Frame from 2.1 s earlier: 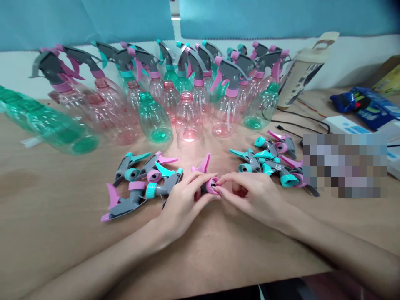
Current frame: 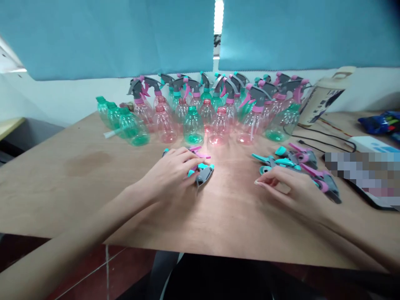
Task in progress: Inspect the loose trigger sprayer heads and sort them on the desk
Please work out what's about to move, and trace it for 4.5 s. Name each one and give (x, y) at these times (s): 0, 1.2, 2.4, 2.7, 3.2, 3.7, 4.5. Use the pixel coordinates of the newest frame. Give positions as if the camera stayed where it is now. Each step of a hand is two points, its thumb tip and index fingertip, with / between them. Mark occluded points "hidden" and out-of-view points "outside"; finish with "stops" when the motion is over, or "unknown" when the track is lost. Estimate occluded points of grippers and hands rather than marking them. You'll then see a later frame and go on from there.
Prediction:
teal and gray trigger sprayer head: (267, 162) (235, 162) (228, 177) (229, 178) (229, 175) (231, 178) (233, 179)
left hand: (201, 173)/(207, 165) (243, 170)/(240, 163) (233, 189)/(236, 176) (232, 190)/(236, 177) (233, 188)/(237, 177) (233, 191)/(241, 180) (237, 192)/(242, 182)
right hand: (263, 185)/(261, 186) (281, 190)/(274, 186) (243, 180)/(238, 181) (244, 183)/(238, 182) (243, 181)/(232, 180) (242, 183)/(237, 183) (242, 190)/(240, 185)

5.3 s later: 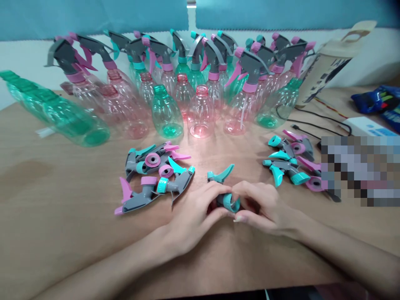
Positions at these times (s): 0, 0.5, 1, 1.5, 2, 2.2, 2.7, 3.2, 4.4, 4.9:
teal and gray trigger sprayer head: (224, 196) (222, 194) (220, 192) (219, 188) (221, 190) (220, 190) (223, 194) (225, 194) (222, 198) (222, 198)
white round gasket: hidden (238, 200) (232, 196) (251, 180) (244, 176) (238, 180) (232, 199) stops
left hand: (230, 211)/(235, 199) (229, 206)/(232, 194) (223, 203)/(232, 189) (219, 201)/(230, 185) (221, 203)/(231, 188) (221, 203)/(231, 189) (227, 207)/(234, 189) (230, 208)/(236, 192) (230, 213)/(234, 196) (228, 212)/(235, 197)
right hand: (234, 217)/(234, 206) (232, 208)/(238, 208) (228, 198)/(240, 199) (242, 183)/(238, 176) (242, 177)/(232, 177) (240, 182)/(232, 179) (236, 193)/(236, 204) (238, 192)/(241, 185) (242, 208)/(226, 185) (237, 208)/(225, 182)

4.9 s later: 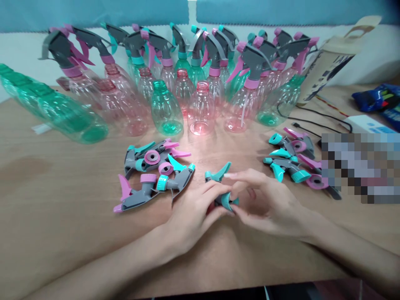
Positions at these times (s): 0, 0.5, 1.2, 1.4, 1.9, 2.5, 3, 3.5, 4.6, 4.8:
teal and gray trigger sprayer head: (223, 196) (223, 193) (218, 190) (219, 192) (134, 162) hidden hidden hidden hidden hidden
teal and gray trigger sprayer head: (287, 167) (287, 167) (287, 167) (287, 167) (287, 167) (287, 167) (287, 167) hidden (224, 200) (222, 197)
white round gasket: (231, 198) (230, 196) (225, 193) (226, 195) hidden hidden hidden hidden hidden hidden
pile of pink and teal sprayer heads: (154, 175) (154, 175) (154, 175) (154, 175) (154, 175) (146, 188) (140, 188) (142, 183) stops
left hand: (228, 210)/(235, 194) (228, 206)/(235, 189) (221, 201)/(230, 182) (224, 206)/(232, 185) (152, 178)/(159, 154) (153, 170)/(158, 155) (150, 178)/(161, 167) (190, 182)/(191, 163) (242, 217)/(242, 188) (236, 205)/(235, 194)
right hand: (238, 206)/(226, 179) (241, 201)/(233, 182) (235, 198)/(231, 201) (232, 199)/(229, 190) (233, 206)/(227, 196) (157, 206)/(161, 153) (148, 203)/(159, 157) (244, 182)/(241, 154) (241, 165)/(229, 165) (235, 154)/(225, 159)

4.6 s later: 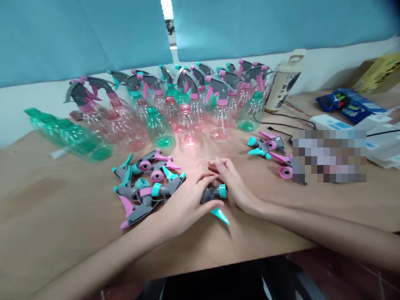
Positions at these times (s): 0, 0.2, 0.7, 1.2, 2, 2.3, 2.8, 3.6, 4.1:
teal and gray trigger sprayer head: (212, 197) (211, 195) (201, 189) (206, 198) (200, 184) stops
white round gasket: hidden hidden (200, 185) (204, 195) (201, 186) (200, 185) stops
left hand: (223, 205)/(223, 183) (220, 198)/(219, 189) (209, 193)/(207, 177) (213, 203)/(210, 187) (204, 189)/(204, 179) (200, 188)/(204, 175) (200, 188)/(204, 171) (200, 188)/(203, 176) (200, 188)/(203, 176)
right hand: (217, 163)/(212, 166) (212, 155)/(208, 162) (212, 171)/(215, 166) (214, 170)/(218, 167) (207, 186)/(202, 189) (204, 190)/(199, 185) (202, 194)/(204, 186) (203, 194)/(199, 181) (202, 197)/(198, 181)

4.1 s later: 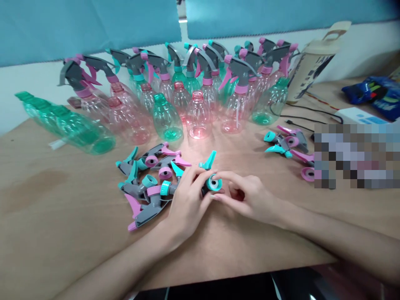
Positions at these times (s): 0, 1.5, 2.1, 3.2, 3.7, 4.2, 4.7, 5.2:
teal and gray trigger sprayer head: (211, 180) (212, 180) (209, 177) (219, 186) (218, 186) (219, 186) (217, 186) (216, 187)
white round gasket: (214, 182) hidden (228, 165) (223, 188) (223, 189) (221, 188) (221, 189) hidden
left hand: (213, 188)/(217, 174) (217, 188)/(222, 174) (213, 187)/(218, 171) (224, 197)/(227, 183) (220, 196)/(225, 184) (222, 196)/(226, 180) (216, 193)/(223, 178) (220, 191)/(223, 179)
right hand: (217, 198)/(213, 180) (220, 189)/(223, 189) (229, 168)/(222, 165) (223, 187)/(216, 181) (227, 184)/(216, 178) (233, 184)/(222, 170) (233, 194)/(225, 169) (230, 194)/(219, 170)

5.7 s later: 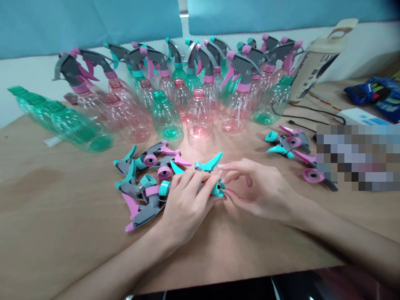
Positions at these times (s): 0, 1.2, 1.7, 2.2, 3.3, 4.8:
teal and gray trigger sprayer head: (213, 184) (203, 183) (154, 175) hidden hidden hidden
teal and gray trigger sprayer head: (281, 142) (281, 142) (281, 142) (281, 142) (255, 163) (222, 182)
pink and gray trigger sprayer head: (298, 140) (298, 140) (298, 140) (298, 140) (273, 153) (280, 148)
left hand: (220, 192)/(219, 176) (209, 187)/(212, 169) (166, 182)/(162, 159) (193, 177)/(189, 156) (261, 160)/(259, 146) (235, 192)/(230, 181)
right hand: (229, 192)/(219, 170) (233, 190)/(227, 179) (234, 195)/(229, 186) (288, 192)/(282, 178) (264, 170)/(260, 156) (238, 184)/(236, 186)

